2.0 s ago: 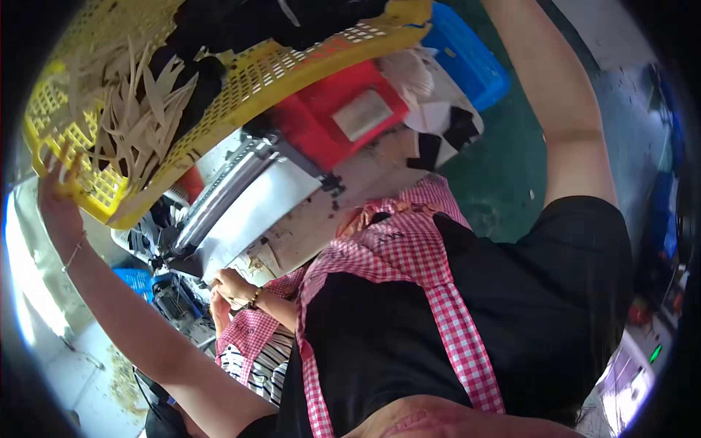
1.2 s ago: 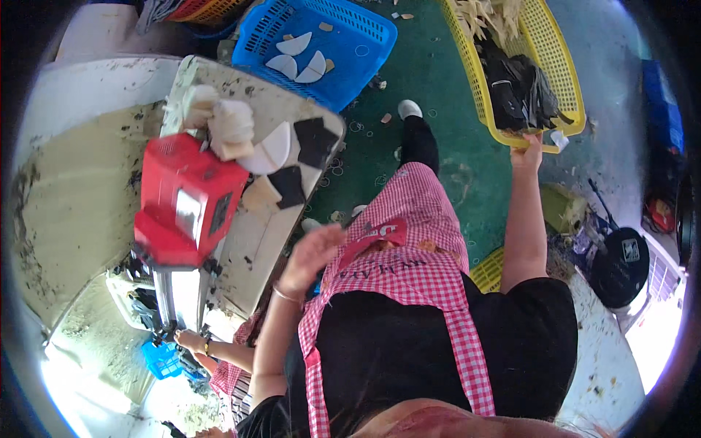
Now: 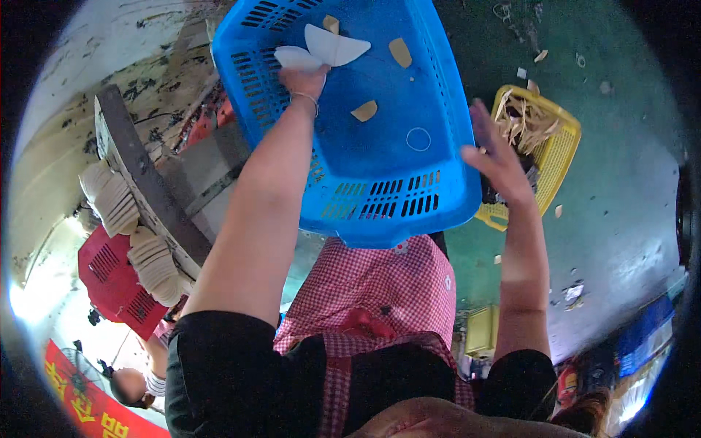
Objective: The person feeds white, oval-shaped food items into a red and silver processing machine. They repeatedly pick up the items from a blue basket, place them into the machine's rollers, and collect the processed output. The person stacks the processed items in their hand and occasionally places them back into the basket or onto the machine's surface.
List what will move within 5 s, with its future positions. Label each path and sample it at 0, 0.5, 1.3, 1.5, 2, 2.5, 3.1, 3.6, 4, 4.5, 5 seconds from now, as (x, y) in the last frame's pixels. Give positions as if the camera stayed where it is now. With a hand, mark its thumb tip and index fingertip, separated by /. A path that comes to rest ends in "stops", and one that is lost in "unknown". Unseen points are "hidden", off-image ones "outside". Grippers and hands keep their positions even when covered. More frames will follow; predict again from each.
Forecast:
large blue plastic basket: (350, 115) (353, 149) hidden hidden outside (59, 278) (93, 206) (93, 212) (98, 229) stops
bunch of white half-moon pieces: (312, 53) (306, 118) (226, 425) (227, 394) (215, 363) (195, 338) (185, 321) (190, 318) (193, 316) (199, 317) (211, 292)
left hand: (333, 70)/(292, 65) (365, 103)/(346, 86) (275, 393)/(246, 365) (265, 369)/(249, 349) (249, 347)/(237, 332) (232, 332)/(224, 318) (220, 321)/(212, 302) (221, 316)/(211, 297) (208, 308)/(208, 290) (203, 303)/(209, 293) (209, 282)/(216, 276)
right hand: (472, 148)/(479, 112) (461, 242)/(465, 212) unknown

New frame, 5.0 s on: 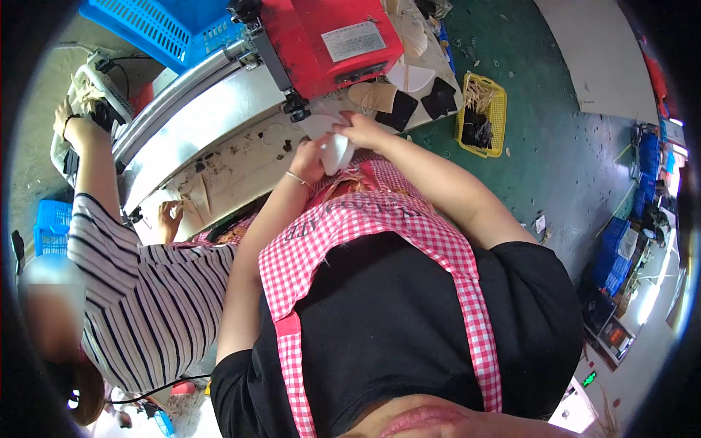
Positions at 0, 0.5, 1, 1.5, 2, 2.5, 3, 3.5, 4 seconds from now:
bunch of white half-moon pieces: (331, 142) (349, 132) (366, 114) (366, 114) (350, 116) (360, 110) (362, 100) stops
stack of cream oval pieces: (412, 38) (408, 35) (449, 52) (353, 129) (348, 147) (342, 140) (342, 135) (333, 152) (286, 181)
fanned bundle of white oval pieces: outside outside outside hidden hidden hidden hidden (379, 8) (374, 120)
left hand: (325, 132)/(331, 131) (353, 132)/(351, 133) (353, 124)/(351, 123) (338, 163)/(331, 137) (327, 161)/(339, 148) (320, 155)/(333, 140) (316, 153)/(333, 141) (314, 166)/(323, 158) (268, 196)/(279, 180)
right hand: (332, 129)/(335, 115) (416, 53)/(404, 20) (453, 49)/(437, 34) (393, 106)/(392, 100) (365, 135)/(368, 111) (368, 128)/(364, 110) (413, 48)/(408, 41) outside (418, 142)/(376, 110)

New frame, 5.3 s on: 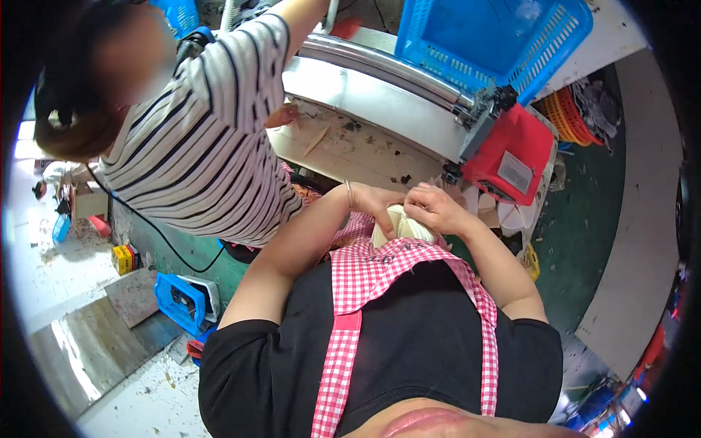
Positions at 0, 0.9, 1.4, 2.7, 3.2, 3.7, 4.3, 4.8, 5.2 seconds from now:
stack of cream oval pieces: (405, 227) (414, 220) (403, 184) (399, 202) (388, 205) (402, 205) (401, 203) (390, 185) (394, 189)
left hand: (391, 241)/(416, 215) (401, 224)/(415, 211) (378, 169)/(403, 166) (389, 205)/(403, 180) (378, 201)/(393, 187) (393, 199)/(406, 190) (394, 196)/(405, 188) (387, 176)/(389, 176) (394, 203)/(399, 181)
right hand: (408, 211)/(413, 211) (445, 191)/(453, 210) (455, 216)/(469, 218) (458, 182)/(453, 184) (459, 171)/(452, 164) (457, 172)/(448, 166) (454, 175)/(445, 170) (405, 181)/(411, 173) (410, 183)/(411, 175)

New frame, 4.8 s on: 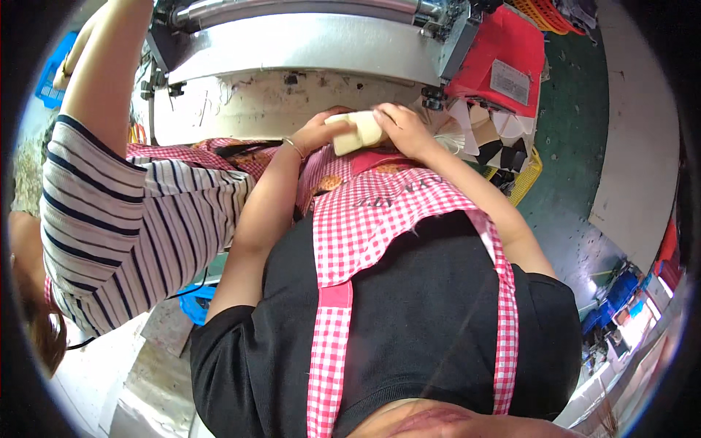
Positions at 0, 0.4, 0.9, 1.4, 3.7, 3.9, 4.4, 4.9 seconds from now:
stack of cream oval pieces: (357, 130) (361, 138) (368, 108) (363, 35) (360, 137) (364, 144) (347, 92) (347, 93)
left hand: (350, 121)/(352, 119) (368, 155)/(365, 126) (365, 98)/(360, 72) (355, 27)/(354, 36) (353, 134)/(347, 115) (355, 152)/(351, 134) (351, 82)/(343, 64) (345, 86)/(346, 79)
right hand: (373, 123)/(377, 109) (379, 126)/(378, 115) (374, 85)/(367, 74) outside (325, 20)/(326, 23) (348, 40)/(345, 34) (360, 52)/(359, 45) (359, 52)/(358, 42)

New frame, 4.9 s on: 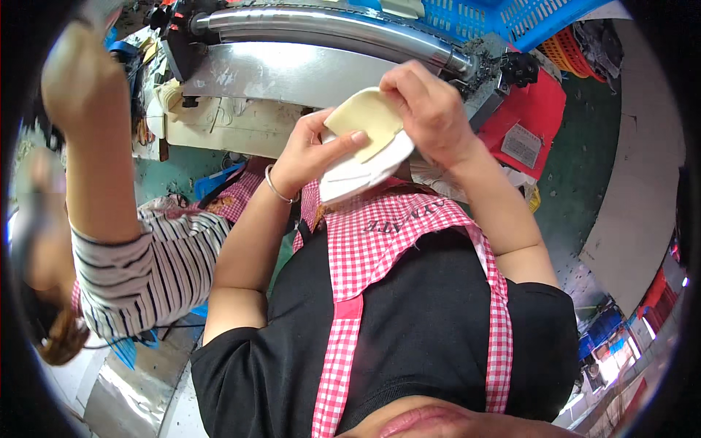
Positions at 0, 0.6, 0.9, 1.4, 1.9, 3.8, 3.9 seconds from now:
stack of cream oval pieces: (365, 142) (342, 168) (358, 120) (383, 94) (346, 147) (384, 97) (380, 110)
left hand: (364, 134)/(365, 123) (340, 159)/(345, 135) (357, 111)/(347, 112) (387, 77)/(382, 83) (351, 161)/(348, 110) (387, 83)/(381, 84) (373, 113)/(374, 88)
right hand: (383, 101)/(384, 92) (393, 67)/(390, 59) (389, 77)/(394, 61) (392, 15)/(401, 11) (403, 88)/(405, 81) (387, 15)/(399, 17) (384, 9)/(390, 9)

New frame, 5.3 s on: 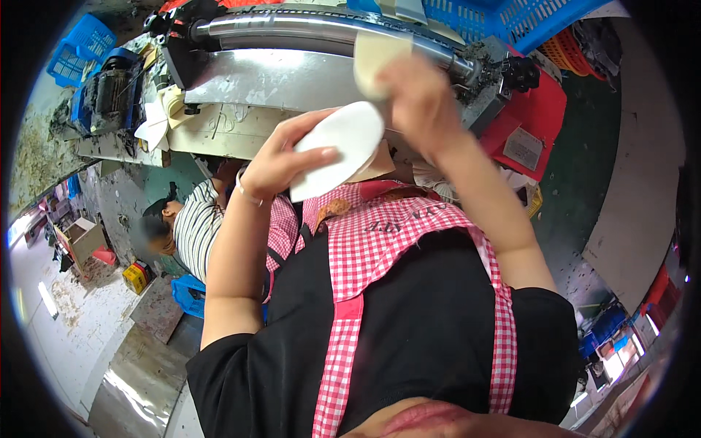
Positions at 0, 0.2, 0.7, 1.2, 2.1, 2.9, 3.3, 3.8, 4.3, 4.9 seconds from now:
stack of cream oval pieces: (340, 148) (338, 142) (347, 147) (366, 67) hidden (377, 115) (359, 176) (368, 148) (376, 117) (330, 156)
left hand: (340, 153)/(346, 117) (342, 139)/(347, 138) (352, 143)/(354, 122) (357, 44)/(356, 60) (345, 169)/(341, 145) (369, 90)/(369, 99) (354, 175)/(358, 140) (372, 138)/(368, 108) (368, 83)/(371, 100) (326, 137)/(336, 130)
right hand: (391, 89)/(380, 78) (408, 94)/(403, 87) (384, 26)/(378, 23) (374, 10)/(390, 6) (368, 168)/(367, 148) (392, 20)/(392, 16) (388, 145)/(385, 135) (385, 132)/(382, 106) (384, 27)/(395, 18) (392, 90)/(392, 89)

